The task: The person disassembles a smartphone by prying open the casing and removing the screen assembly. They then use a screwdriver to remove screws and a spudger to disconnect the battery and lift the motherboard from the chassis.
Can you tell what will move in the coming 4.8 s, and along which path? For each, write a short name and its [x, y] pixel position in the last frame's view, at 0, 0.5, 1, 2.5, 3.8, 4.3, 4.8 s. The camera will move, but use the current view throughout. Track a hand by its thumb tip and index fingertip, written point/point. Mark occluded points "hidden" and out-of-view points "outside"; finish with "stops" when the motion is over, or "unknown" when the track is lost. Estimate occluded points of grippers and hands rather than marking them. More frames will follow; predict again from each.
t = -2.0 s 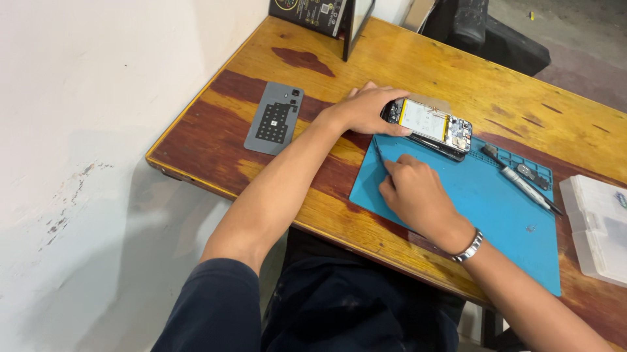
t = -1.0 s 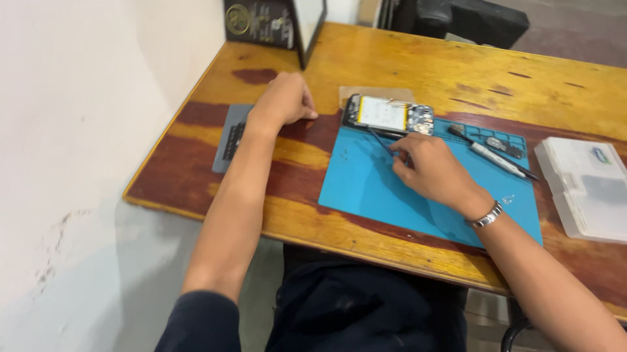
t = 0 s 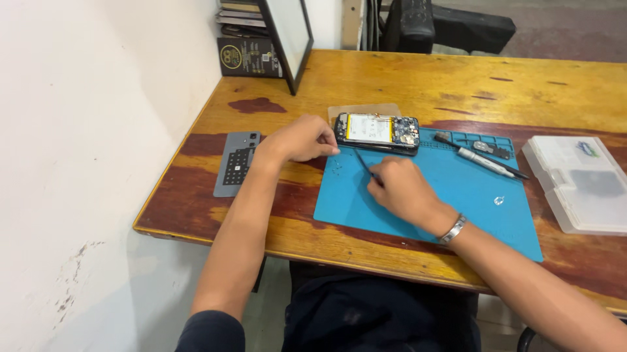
blue-handled metal pry tool: [367, 168] [330, 175] [317, 172] [429, 187] [350, 102] [349, 105] [350, 117]
black cleaning brush: [480, 156] [480, 156] [480, 156] [480, 156] hidden [350, 212] [366, 189]
left hand: [336, 152]/[331, 149] [289, 167]/[283, 162] [300, 171]/[296, 164] [401, 178]/[398, 158] [336, 106]/[336, 112] [338, 106]/[337, 111] [360, 145]/[339, 120]
right hand: [373, 183]/[374, 180] [342, 189]/[350, 190] [329, 188]/[334, 183] [498, 140]/[499, 134] [380, 161]/[362, 151] [372, 207]/[345, 199] [385, 197]/[366, 190]

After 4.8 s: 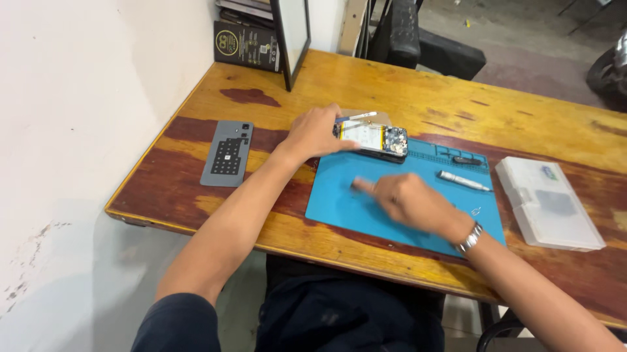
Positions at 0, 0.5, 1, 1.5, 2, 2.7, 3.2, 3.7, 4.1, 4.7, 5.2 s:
blue-handled metal pry tool: [349, 118] [356, 129] [358, 135] [361, 139] [362, 136] [371, 125] [366, 126] [366, 122] [365, 126] [368, 133] [367, 136]
black cleaning brush: [364, 188] [384, 177] [422, 182] [434, 203] [442, 231] [485, 241] [479, 185] [468, 179] [466, 185] [467, 192] [498, 194]
left hand: [355, 147]/[337, 120] [355, 166]/[343, 125] [355, 163]/[343, 137] [361, 162]/[349, 137] [375, 159]/[350, 139] [378, 151]/[355, 135] [375, 151]/[350, 136] [375, 145]/[350, 133] [375, 148]/[352, 134] [373, 153]/[351, 143] [377, 157]/[352, 143]
right hand: [378, 198]/[360, 190] [387, 191]/[380, 184] [419, 192]/[405, 178] [439, 210]/[422, 193] [451, 237]/[436, 228] [471, 245]/[465, 217] [468, 200]/[473, 183] [471, 191]/[460, 170] [466, 194]/[455, 176] [470, 202]/[456, 187] [499, 204]/[486, 186]

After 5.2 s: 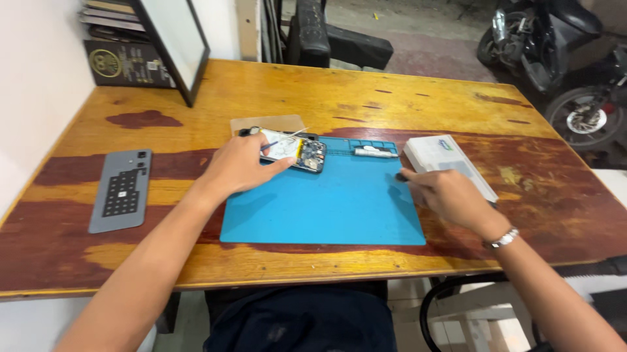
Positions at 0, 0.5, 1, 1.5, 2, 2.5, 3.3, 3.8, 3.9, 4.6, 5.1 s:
blue-handled metal pry tool: [277, 143] [280, 138] [277, 135] [279, 140] [273, 138] [249, 110] [325, 199] [345, 150] [349, 142] [365, 119] [363, 112]
black cleaning brush: [408, 179] [395, 207] [359, 194] [337, 207] [330, 229] [309, 262] [351, 150] [335, 149] stops
opened smartphone body with circuit board: [285, 149] [285, 148] [285, 148] [288, 154] [285, 149] [289, 152] [283, 149] [285, 154] [285, 150] [282, 151] [295, 206]
white battery with yellow edges: [281, 146] [281, 146] [281, 145] [283, 152] [280, 147] [284, 150] [275, 145] [282, 153] [279, 148] [276, 151] [290, 206]
left hand: [292, 163]/[267, 151] [290, 160]/[265, 150] [287, 155]/[263, 150] [287, 157]/[264, 152] [285, 157]/[263, 149] [269, 139]/[246, 134] [321, 201]/[314, 196] [298, 179]/[286, 119] [287, 173]/[275, 113] [286, 176]/[267, 139] [297, 233]/[277, 186]
right hand: [412, 187]/[399, 172] [391, 216]/[372, 212] [376, 205]/[365, 197] [358, 213]/[338, 195] [358, 240]/[333, 217] [339, 256]/[307, 249] [344, 150]/[344, 138] [350, 167]/[347, 167] [364, 146]/[362, 148] [375, 124]/[374, 130] [363, 126]/[365, 131]

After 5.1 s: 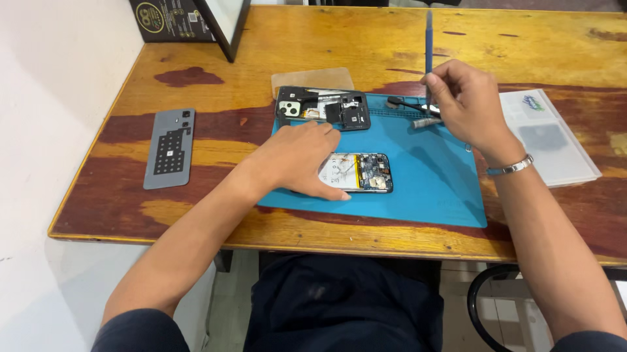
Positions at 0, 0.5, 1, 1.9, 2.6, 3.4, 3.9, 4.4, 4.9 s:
blue-handled metal pry tool: [429, 61] [431, 94] [432, 106] [414, 123] [409, 129] [405, 133] stops
white battery with yellow edges: [337, 171] [327, 173] [329, 173] [329, 176] [328, 177] stops
left hand: [344, 200]/[324, 150] [341, 183]/[327, 148] [339, 190]/[330, 149] [345, 200]/[350, 152] [347, 191]/[348, 153] [348, 179]/[343, 160] [336, 184]/[334, 169] [326, 133]/[325, 131] [328, 178]/[337, 147]
right hand: [428, 79]/[429, 85] [417, 104]/[409, 109] [420, 116]/[408, 120] [408, 125]/[401, 131] [400, 137]/[397, 143] [395, 139]/[393, 145] stops

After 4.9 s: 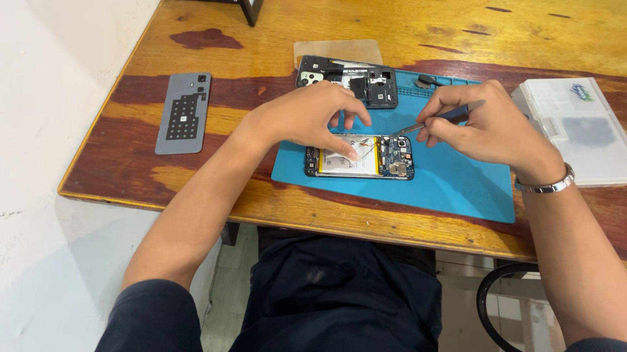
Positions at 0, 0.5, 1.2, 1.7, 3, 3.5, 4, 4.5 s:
blue-handled metal pry tool: [441, 117] [439, 118] [440, 110] [450, 90] [438, 122] [437, 121] [434, 123] [429, 120]
left hand: [353, 158]/[365, 126] [357, 160]/[363, 143] [358, 164]/[369, 134] [361, 135]/[361, 130] [363, 193]/[386, 140] [360, 188]/[383, 143] [359, 183]/[377, 149] [359, 174]/[368, 142]
right hand: [430, 121]/[425, 125] [428, 122]/[424, 127] [430, 112]/[420, 120] [449, 87]/[437, 95] [437, 125]/[430, 132] [437, 122]/[427, 130] [430, 129]/[422, 135] [424, 121]/[416, 126]

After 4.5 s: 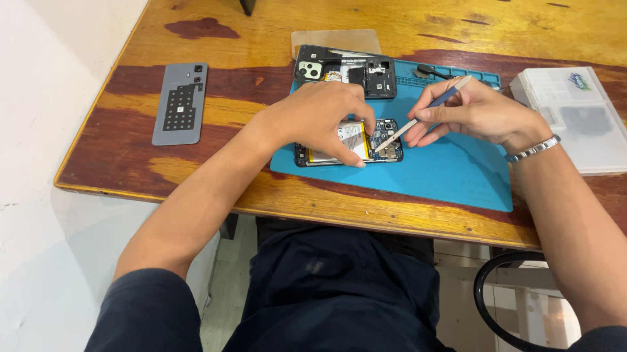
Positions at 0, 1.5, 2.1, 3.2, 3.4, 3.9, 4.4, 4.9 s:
blue-handled metal pry tool: [426, 111] [429, 95] [426, 101] [363, 185] [351, 201] [366, 190] [379, 177] [444, 101]
white battery with yellow edges: [343, 142] [340, 141] [337, 142] [337, 142] [339, 139] [338, 139] [343, 128] [337, 81]
left hand: [356, 167]/[366, 134] [356, 167]/[361, 121] [353, 143]/[353, 113] [354, 113]/[349, 111] [348, 148]/[344, 117] [330, 159]/[342, 122] [329, 143]/[338, 118] [334, 77]/[330, 71]
right hand: [421, 113]/[413, 118] [419, 96]/[408, 104] [426, 103]/[406, 103] [360, 180]/[360, 173] [342, 208]/[345, 190] [347, 187]/[351, 169] [354, 177]/[360, 162] [424, 82]/[409, 95]

